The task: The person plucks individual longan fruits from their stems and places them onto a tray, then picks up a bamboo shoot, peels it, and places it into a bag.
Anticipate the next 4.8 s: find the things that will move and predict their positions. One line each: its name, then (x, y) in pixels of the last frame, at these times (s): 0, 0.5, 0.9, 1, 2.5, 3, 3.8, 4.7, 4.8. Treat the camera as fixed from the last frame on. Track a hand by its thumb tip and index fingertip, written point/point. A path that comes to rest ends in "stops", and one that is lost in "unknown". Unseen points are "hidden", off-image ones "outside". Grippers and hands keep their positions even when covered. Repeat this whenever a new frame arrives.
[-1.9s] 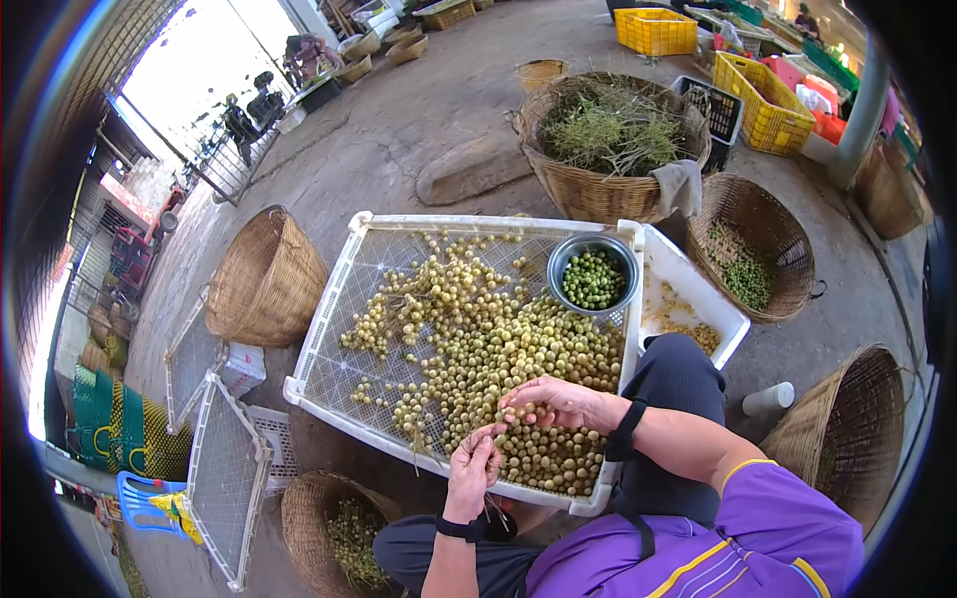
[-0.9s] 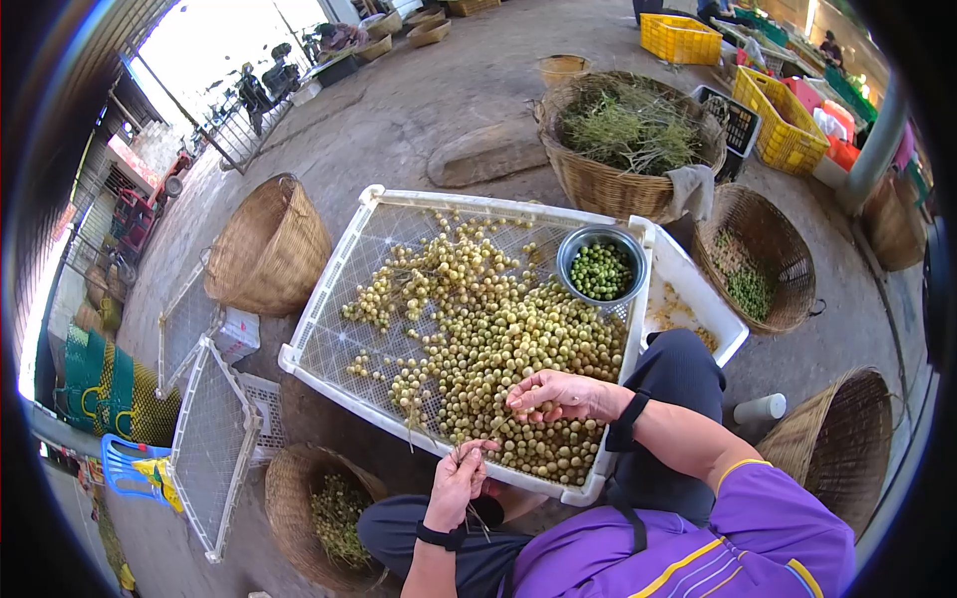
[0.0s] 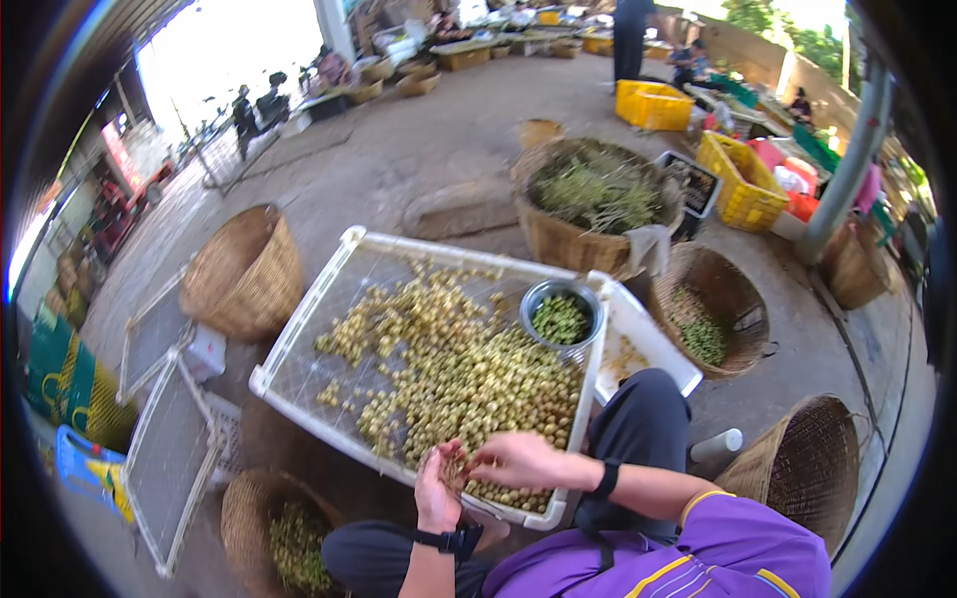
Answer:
thin longan stem with few fruits: (455, 468) (495, 452) (559, 291) (577, 198) hidden hidden hidden hidden hidden
left hand: (434, 454)/(447, 450) (492, 450)/(483, 427) (355, 489)/(353, 475) (314, 520)/(311, 507) outside outside outside outside outside
right hand: (481, 473)/(484, 462) (496, 463)/(505, 459) (563, 300)/(555, 295) (602, 206)/(593, 216) (410, 579)/(401, 575) outside outside outside outside

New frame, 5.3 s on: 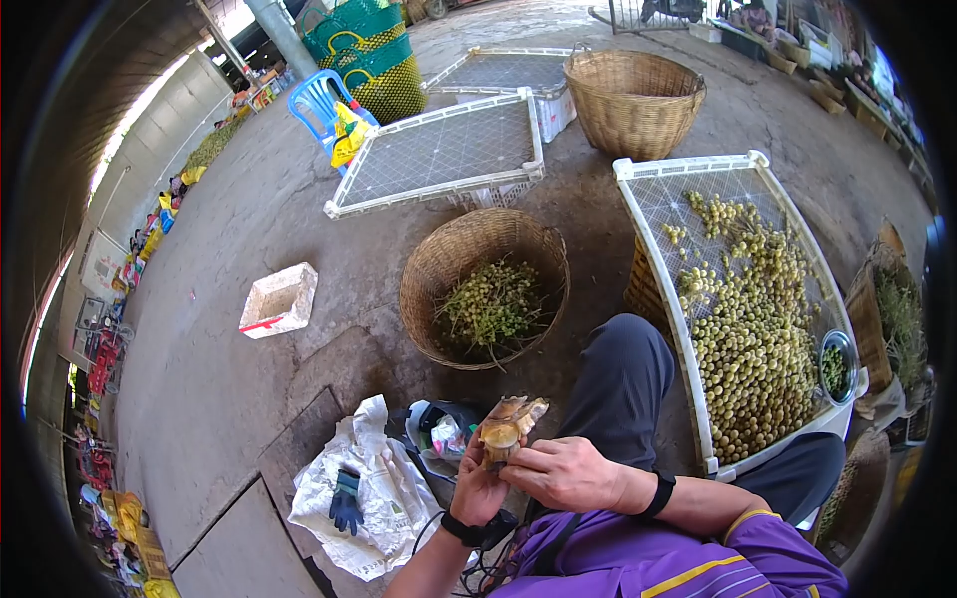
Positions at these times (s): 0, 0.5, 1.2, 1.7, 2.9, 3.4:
bamboo shoot with brown husk: (507, 428) (500, 444) (478, 452) (514, 482) (574, 592) hidden
left hand: (497, 463)/(495, 421) (475, 451)/(508, 429) (441, 451)/(479, 427) (478, 477)/(523, 449) outside outside
right hand: (530, 488)/(507, 473) (543, 430)/(548, 409) (536, 471)/(542, 460) (547, 502)/(528, 437) (593, 577)/(565, 560) outside

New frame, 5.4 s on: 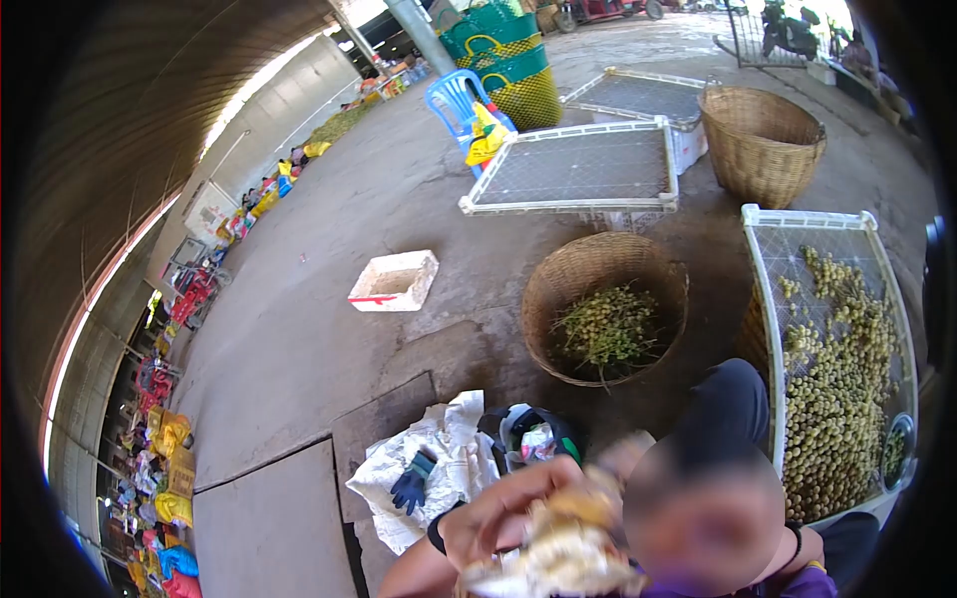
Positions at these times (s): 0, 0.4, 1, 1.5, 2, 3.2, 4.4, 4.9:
bamboo shoot with brown husk: (559, 547) (544, 445) (537, 434) (504, 440) (511, 424) hidden hidden hidden
small sprig of tan longans: hidden hidden hidden hidden hidden (795, 360) (846, 392) (846, 395)
left hand: (520, 542)/(581, 484) (516, 461)/(553, 401) (525, 444)/(513, 417) (508, 449)/(503, 444) (521, 435)/(505, 425) (544, 395)/(544, 389) (836, 405)/(843, 395) (843, 403)/(843, 400)
right hand: (671, 548)/(654, 525) (676, 490)/(661, 483) (664, 484)/(653, 485) (748, 442)/(738, 438) (781, 432)/(773, 427) (790, 375)/(785, 377) (858, 406)/(851, 404) (847, 411)/(838, 406)

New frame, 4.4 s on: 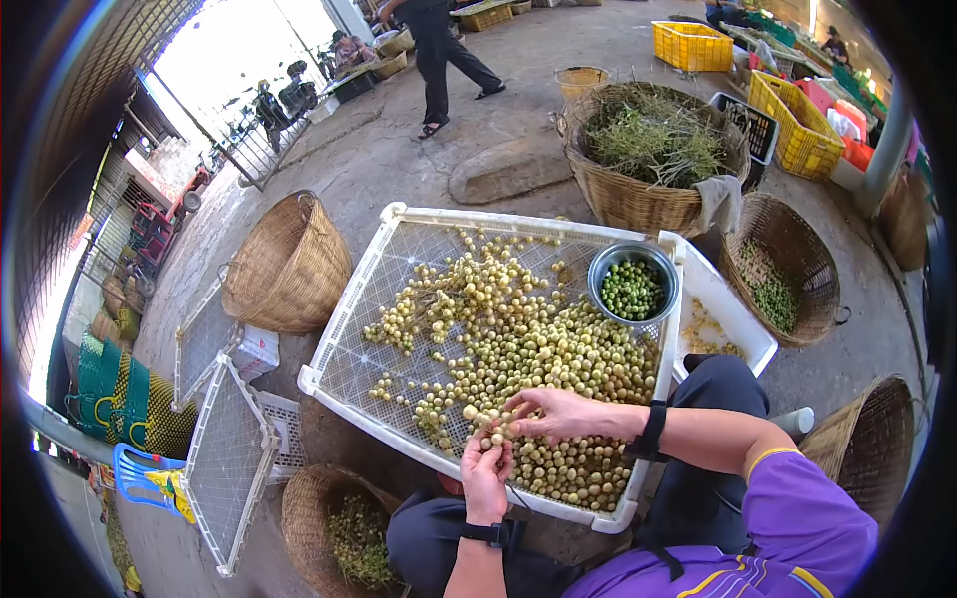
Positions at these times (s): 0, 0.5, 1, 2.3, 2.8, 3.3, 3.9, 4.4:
small sprig of tan longans: (490, 426) (495, 424) (494, 422) (495, 412) (503, 419) (513, 419) (504, 402) (500, 418)
left hand: (498, 444)/(495, 425) (502, 432)/(498, 430) (497, 426)/(492, 424) (499, 419)/(492, 409) (512, 425)/(521, 418) (524, 421)/(525, 415) (489, 420)/(495, 406) (502, 411)/(501, 409)
right hand: (512, 425)/(513, 411) (510, 439)/(505, 432) (517, 429)/(527, 424) (517, 404)/(510, 402) (503, 394)/(495, 402) (508, 400)/(510, 409) (522, 374)/(505, 378) (502, 399)/(509, 412)

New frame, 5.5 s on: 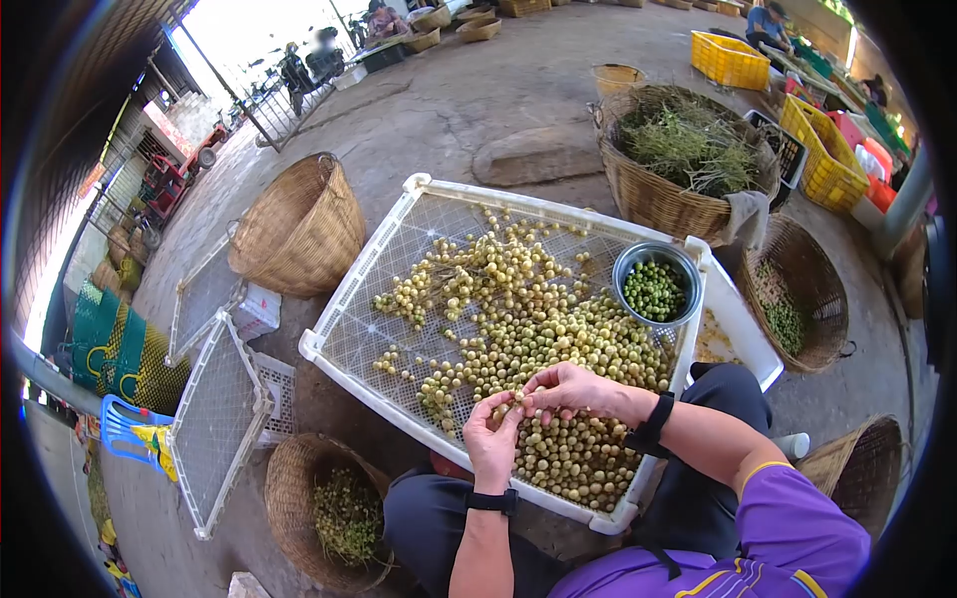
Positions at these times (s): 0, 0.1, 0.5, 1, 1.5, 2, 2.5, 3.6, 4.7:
left hand: (520, 408)/(510, 400) (518, 408)/(510, 398) (507, 406)/(500, 399) (515, 410)/(495, 387) (500, 405)/(476, 383) (511, 405)/(469, 381) (517, 407)/(482, 377) (470, 404)/(470, 392) (457, 423)/(436, 423)
right hand: (527, 401)/(525, 403) (530, 397)/(526, 400) (539, 381)/(531, 384) (531, 388)/(530, 401) (540, 379)/(532, 385) (531, 400)/(530, 407) (521, 404)/(522, 419) (573, 344)/(570, 335) (585, 343)/(584, 342)

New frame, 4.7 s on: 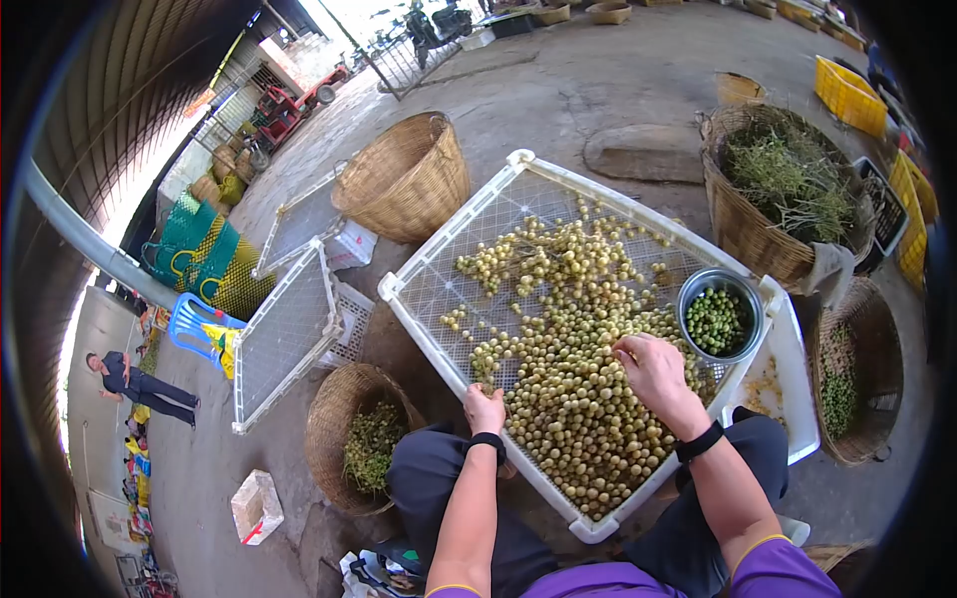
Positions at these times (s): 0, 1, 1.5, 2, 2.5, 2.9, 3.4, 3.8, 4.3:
cluster of yellow-green longans: (484, 371) (548, 375) (563, 386) (574, 385) (568, 389) (563, 395) (559, 391) (552, 395) (555, 400)
left hand: (497, 390)/(479, 385) (523, 387)/(531, 385) (550, 404)/(549, 403) (559, 398)/(559, 385) (558, 402)/(559, 397) (548, 394)/(553, 395) (546, 395)/(549, 397) (531, 399)/(540, 395) (545, 399)/(550, 402)
right hand: (623, 352)/(623, 351) (590, 376)/(588, 351) (581, 378)/(581, 370) (587, 375)/(583, 367) (586, 368)/(578, 367) (592, 362)/(576, 362) (590, 363)/(581, 364) (601, 356)/(587, 356) (577, 379)/(570, 378)

